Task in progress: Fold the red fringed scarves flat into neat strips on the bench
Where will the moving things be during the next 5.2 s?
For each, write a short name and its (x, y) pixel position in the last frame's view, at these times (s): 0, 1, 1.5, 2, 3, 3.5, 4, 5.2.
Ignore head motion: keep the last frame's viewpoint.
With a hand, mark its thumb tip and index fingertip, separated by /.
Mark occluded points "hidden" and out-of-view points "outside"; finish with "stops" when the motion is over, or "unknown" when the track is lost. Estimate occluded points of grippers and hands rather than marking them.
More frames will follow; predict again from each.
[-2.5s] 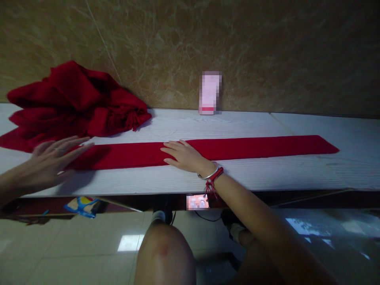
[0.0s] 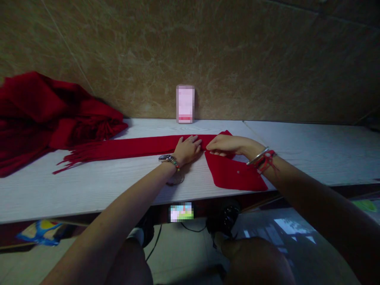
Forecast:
left hand: (200, 146)/(201, 142) (184, 156)/(185, 146) (168, 161)/(170, 156) (168, 147)/(173, 151) (191, 171)/(189, 154) (174, 169)/(176, 152) (185, 172)/(193, 161) (185, 165)/(183, 151)
right hand: (207, 152)/(209, 154) (259, 138)/(259, 137) (208, 140)/(211, 144) (217, 136)/(215, 130) (215, 132)/(220, 137) (215, 134)/(220, 141) (216, 137)/(218, 140) (220, 146)/(220, 140)

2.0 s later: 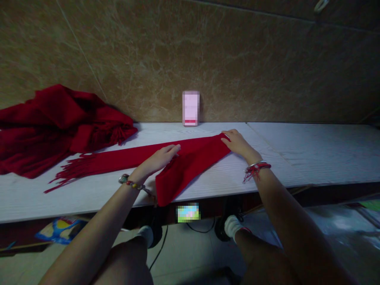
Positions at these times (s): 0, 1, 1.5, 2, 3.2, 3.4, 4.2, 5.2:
left hand: (179, 148)/(182, 153) (199, 171)/(196, 156) (183, 170)/(184, 154) (194, 172)/(202, 162) (194, 165)/(191, 153) (193, 165)/(190, 153) (192, 164)/(193, 156) (196, 178)/(200, 166)
right hand: (223, 138)/(220, 132) (220, 134)/(225, 138) (221, 136)/(225, 143) (222, 139)/(223, 141) (225, 147)/(225, 142) (229, 144)/(228, 139) (236, 146)/(240, 137) (238, 146)/(236, 138)

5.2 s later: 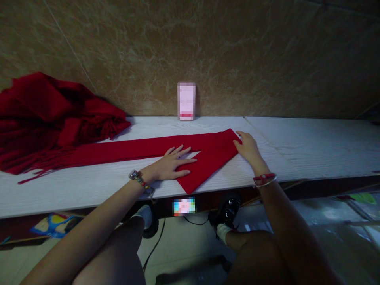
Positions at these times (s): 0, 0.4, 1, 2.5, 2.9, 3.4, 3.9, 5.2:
red fringed scarf folded into a strip: (177, 144) (177, 144) (177, 144) (160, 147) (190, 149) (192, 150) (193, 151) (193, 156)
left hand: (190, 173)/(195, 161) (188, 170)/(194, 162) (139, 148)/(140, 141) (88, 131)/(78, 133) (177, 144)/(175, 139) (187, 149)/(188, 142) (198, 142)/(196, 144) (202, 147)/(195, 148)
right hand: (233, 141)/(232, 132) (214, 149)/(208, 145) (204, 153)/(201, 145) (164, 162)/(158, 151) (193, 152)/(187, 150) (199, 161)/(195, 159) (208, 150)/(205, 150) (211, 157)/(202, 141)

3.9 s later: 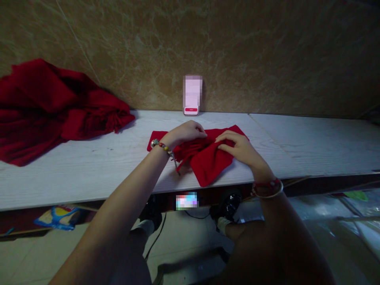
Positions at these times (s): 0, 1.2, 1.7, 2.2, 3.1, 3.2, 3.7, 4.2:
red fringed scarf folded into a strip: (199, 146) (199, 151) (200, 148) (198, 148) (198, 148) (198, 148) (210, 142) (215, 145)
right hand: (217, 145)/(214, 146) (218, 153)/(209, 136) (220, 141)/(211, 142) (211, 148)/(199, 148) (211, 150)/(201, 150) (209, 148)/(201, 151) (234, 135)/(227, 132) (246, 136)/(240, 130)

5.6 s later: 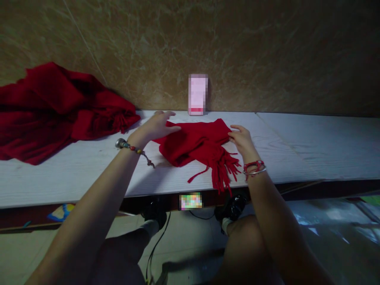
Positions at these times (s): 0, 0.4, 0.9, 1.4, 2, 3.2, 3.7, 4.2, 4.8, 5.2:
left hand: (178, 132)/(173, 117) (182, 146)/(195, 133) (181, 162)/(198, 154) (192, 160)/(196, 138) (185, 159)/(196, 138) (173, 129)/(173, 119) (179, 126)/(174, 118) (176, 121)/(170, 113) (199, 155)/(204, 140) (194, 142)/(203, 133)
right hand: (226, 134)/(227, 126) (222, 136)/(222, 127) (226, 136)/(222, 127) (210, 149)/(209, 145) (213, 171)/(215, 173) (226, 137)/(231, 129) (217, 124)/(217, 126) (224, 123)/(222, 116) (227, 136)/(216, 127) (217, 147)/(208, 132)

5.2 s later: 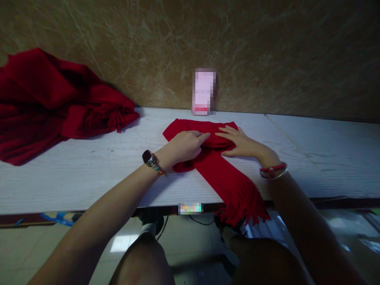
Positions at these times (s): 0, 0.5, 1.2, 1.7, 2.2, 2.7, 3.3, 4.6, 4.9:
red fringed scarf folded into a strip: (205, 148) (207, 147) (208, 144) (207, 147) (207, 147) (214, 145) (215, 146) stops
left hand: (197, 145)/(207, 135) (190, 154)/(207, 142) (200, 164)/(233, 153) (194, 173)/(215, 160) (197, 180)/(203, 158) (200, 167)/(205, 151) (198, 157)/(199, 140) (194, 153)/(198, 142) (195, 153)/(198, 142)
right hand: (222, 152)/(213, 134) (219, 149)/(203, 140) (246, 137)/(230, 128) (243, 141)/(230, 129) (223, 141)/(218, 130) (243, 131)/(246, 120) (242, 129)/(249, 115) (238, 128)/(239, 116) (234, 134)/(231, 126)

